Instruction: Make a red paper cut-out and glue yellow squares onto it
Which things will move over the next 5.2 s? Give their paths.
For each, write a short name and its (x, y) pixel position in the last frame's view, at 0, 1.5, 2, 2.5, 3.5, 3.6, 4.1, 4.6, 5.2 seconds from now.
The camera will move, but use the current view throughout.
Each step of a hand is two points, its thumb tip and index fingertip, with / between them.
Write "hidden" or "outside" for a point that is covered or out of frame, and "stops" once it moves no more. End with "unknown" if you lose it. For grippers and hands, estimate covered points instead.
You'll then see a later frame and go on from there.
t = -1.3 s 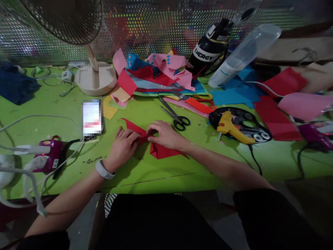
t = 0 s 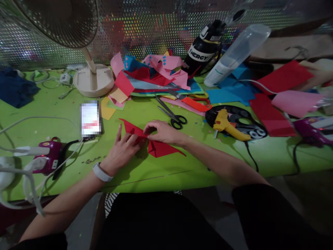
folded red paper cut-out: (147, 139) (147, 138) (146, 140) (146, 139) (147, 139) (148, 140) (151, 131) (141, 134) (141, 130)
left hand: (133, 145)/(145, 141) (128, 153)/(138, 145) (127, 153)/(138, 146) (129, 154)/(137, 147) (126, 153)/(136, 146) (126, 151)/(135, 144) (142, 133)/(126, 114) (143, 121)/(145, 120) (147, 136)/(142, 137)
right hand: (149, 137)/(144, 134) (147, 139)/(142, 135) (142, 140)/(143, 136) (140, 143)/(144, 136) (137, 134)/(143, 129) (138, 134)/(143, 128) (146, 120)/(145, 119) (144, 116)/(147, 113) (145, 116)/(148, 118)

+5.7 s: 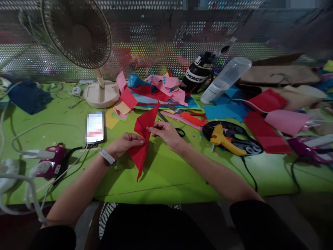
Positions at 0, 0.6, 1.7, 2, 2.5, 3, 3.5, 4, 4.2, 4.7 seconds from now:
folded red paper cut-out: (144, 139) (143, 140) (142, 144) (138, 136) (135, 136) (144, 142) (145, 145) (145, 142) stops
left hand: (146, 143)/(146, 141) (147, 143)/(145, 145) (147, 148)/(147, 151) (144, 137)/(143, 139) (141, 132)/(141, 133) (136, 133)/(136, 125) (141, 150)/(143, 149) (143, 151)/(144, 151) (141, 152)/(144, 151) (141, 155)/(146, 150)
right hand: (146, 129)/(152, 131) (145, 131)/(150, 134) (162, 115)/(165, 118) (157, 120)/(157, 117) (148, 149)/(138, 150) (158, 156)/(149, 155) (159, 161)/(152, 160) (154, 158)/(154, 158) (151, 152)/(155, 154) (149, 149)/(155, 152)

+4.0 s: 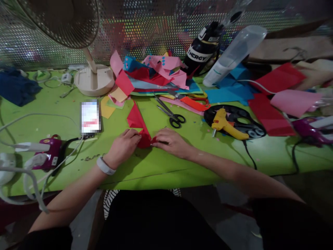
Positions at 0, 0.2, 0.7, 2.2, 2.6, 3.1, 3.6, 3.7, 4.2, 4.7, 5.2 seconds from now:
left hand: (140, 140)/(142, 140) (139, 141)/(142, 140) (139, 143)/(144, 139) (143, 146)/(147, 142) (142, 146)/(148, 142) (142, 146)/(148, 142) (141, 148)/(148, 144) (141, 148)/(147, 144) (149, 155)/(150, 148) (151, 159)/(148, 151) (146, 161)/(146, 150)
right hand: (152, 146)/(152, 146) (148, 140)/(153, 142) (147, 137)/(153, 140) (150, 139)/(153, 140) (150, 139)/(153, 141) stops

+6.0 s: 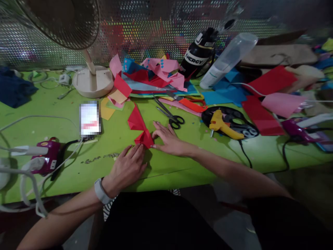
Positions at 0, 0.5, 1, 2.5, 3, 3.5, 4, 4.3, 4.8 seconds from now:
left hand: (147, 163)/(146, 150) (144, 164)/(145, 151) (134, 164)/(137, 157) (138, 137)/(139, 134) (143, 146)/(143, 139) (142, 147)/(141, 141) (140, 146)/(141, 139) (142, 147)/(141, 130) (140, 145)/(141, 131)
right hand: (151, 147)/(154, 142) (163, 139)/(154, 135) (150, 119)/(144, 116) (153, 150)/(143, 149) (150, 150)/(147, 150) (145, 139)/(147, 141) (146, 138)/(147, 139) (145, 138)/(147, 138) (146, 147)/(147, 141)

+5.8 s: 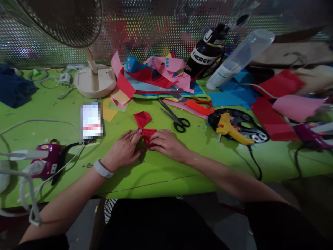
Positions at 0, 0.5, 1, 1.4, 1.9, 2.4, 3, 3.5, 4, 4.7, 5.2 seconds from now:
right hand: (149, 148)/(148, 146) (148, 146)/(149, 145) (151, 147)/(150, 147) (151, 148)/(150, 149) (149, 141)/(150, 142) (148, 140)/(150, 141) (148, 138)/(149, 140) stops

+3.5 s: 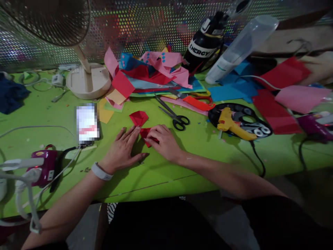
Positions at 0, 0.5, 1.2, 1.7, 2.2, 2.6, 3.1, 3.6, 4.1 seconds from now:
left hand: (146, 155)/(142, 128) (144, 154)/(144, 134) stops
right hand: (146, 139)/(146, 140) (146, 138)/(147, 140) (145, 138)/(147, 140) (146, 137)/(147, 139) (146, 137)/(147, 139) (148, 151)/(145, 136) (149, 170)/(145, 141) (146, 175)/(142, 143) (155, 174)/(150, 142)

